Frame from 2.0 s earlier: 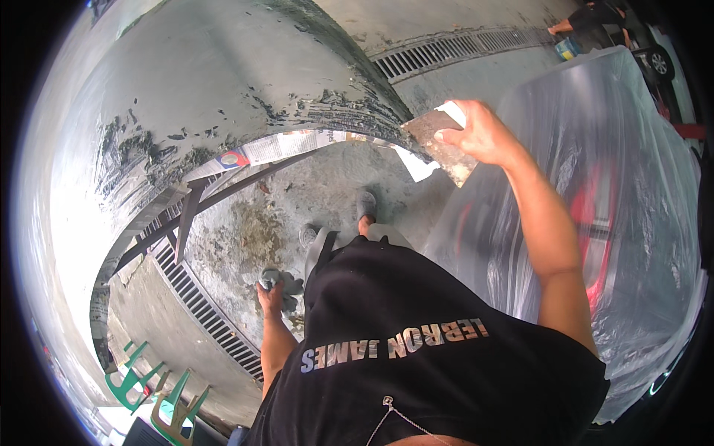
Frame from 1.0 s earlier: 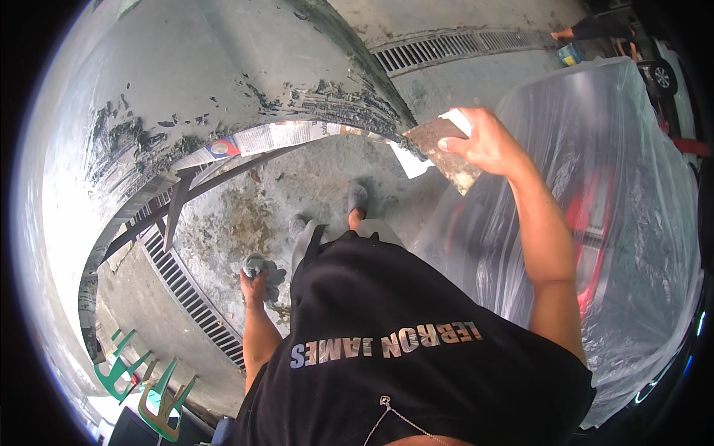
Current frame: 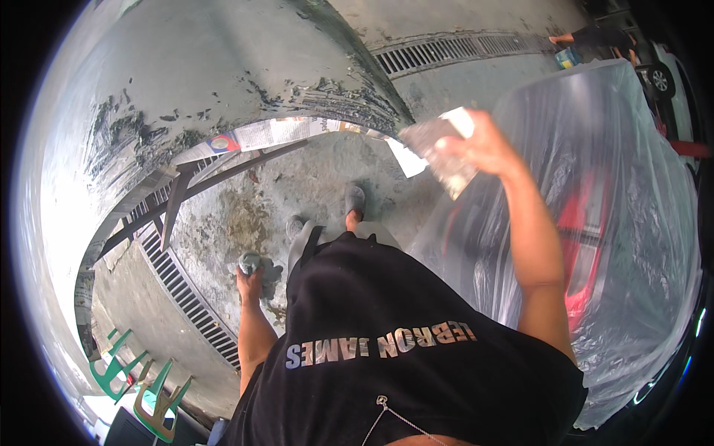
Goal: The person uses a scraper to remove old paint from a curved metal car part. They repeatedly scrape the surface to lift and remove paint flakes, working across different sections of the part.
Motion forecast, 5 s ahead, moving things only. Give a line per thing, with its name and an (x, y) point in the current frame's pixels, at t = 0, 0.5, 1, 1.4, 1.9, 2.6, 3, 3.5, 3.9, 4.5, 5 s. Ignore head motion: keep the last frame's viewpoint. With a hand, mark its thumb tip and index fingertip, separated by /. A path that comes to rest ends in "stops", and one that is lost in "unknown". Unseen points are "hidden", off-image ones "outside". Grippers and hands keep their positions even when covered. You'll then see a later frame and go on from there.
metal scraper with white grip: (442, 149) (464, 144) (457, 157) (417, 133) (422, 125) (425, 113) (414, 107) (384, 68) (384, 48) (366, 58) (355, 56)
crumpled gray rag: (254, 265) (259, 265) (255, 266) (254, 266) (252, 270) (257, 272) (262, 267) (267, 283) (267, 289) (276, 339) (289, 347)
left hand: (260, 268)/(246, 263) (264, 268)/(249, 265) (261, 269)/(248, 263) (260, 268)/(248, 262) (255, 268)/(243, 263) (262, 270)/(249, 266) (267, 265)/(254, 264) (268, 282)/(256, 281) (270, 289)/(258, 288) (283, 338)/(268, 339) (298, 346)/(281, 349)
right hand: (445, 143)/(445, 130) (470, 137)/(466, 119) (469, 151)/(470, 136) (432, 125)/(431, 117) (434, 120)/(436, 115) (432, 101)/(425, 87) (418, 96)/(414, 88) (388, 54)/(386, 42) (377, 38)/(382, 25) (361, 58)/(370, 47) (349, 61)/(334, 50)

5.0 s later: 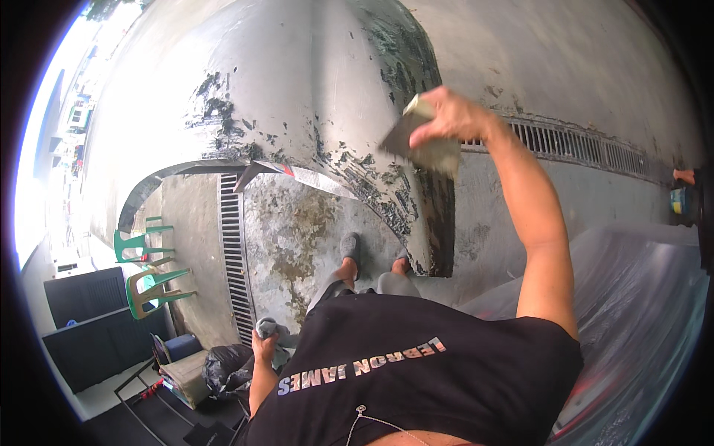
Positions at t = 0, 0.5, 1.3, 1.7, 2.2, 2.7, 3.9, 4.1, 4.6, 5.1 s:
metal scraper with white grip: (422, 139) (420, 150) (425, 131) (422, 156) (416, 166) (414, 167) (449, 157) (450, 166) (442, 160) (436, 173)
crumpled gray rag: (270, 330) (274, 329) (271, 324) (270, 322) (267, 321) (271, 322) (269, 308) (270, 308) stops
left hand: (276, 334)/(264, 327) (280, 334)/(267, 326) (277, 328)/(263, 321) (274, 327)/(260, 319) (273, 323)/(259, 315) (275, 326)/(261, 318) (273, 312)/(259, 303) (273, 313)/(260, 304) stops
right hand: (410, 144)/(406, 124) (409, 161)/(407, 143) (417, 134)/(437, 124) (414, 161)/(421, 146) (409, 172)/(412, 155) (408, 174)/(411, 156) (432, 168)/(452, 162) (443, 162)/(455, 160) (437, 161)/(446, 154) (422, 173)/(432, 164)

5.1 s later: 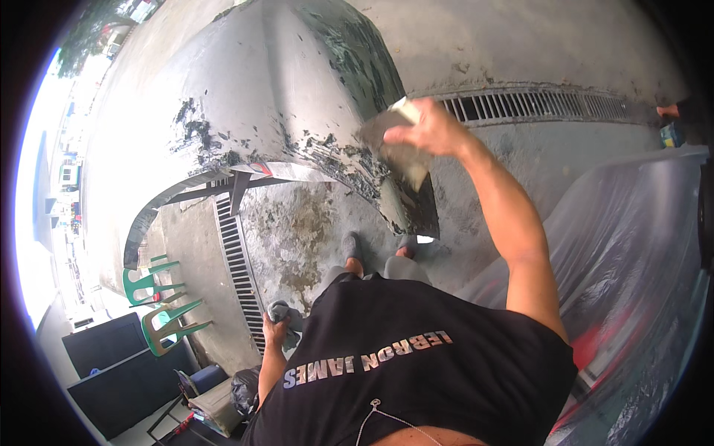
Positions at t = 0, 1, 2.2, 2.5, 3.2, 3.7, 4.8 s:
metal scraper with white grip: (398, 138) (405, 144) (365, 113) (374, 107) (389, 113) (388, 122) (413, 141)
crumpled gray rag: (283, 313) (290, 266) (292, 296) (297, 298) (296, 301) (297, 297) (291, 286)
left hand: (287, 318)/(273, 312) (291, 270)/(282, 263) (294, 300)/(285, 295) (298, 303)/(288, 299) (299, 304)/(289, 300) (299, 303)/(289, 299) (294, 290)/(283, 285)
right hand: (383, 139)/(394, 131) (399, 139)/(411, 124) (358, 117)/(361, 107) (367, 107)/(368, 97) (382, 115)/(387, 105) (383, 121)/(389, 110) (406, 137)/(412, 123)

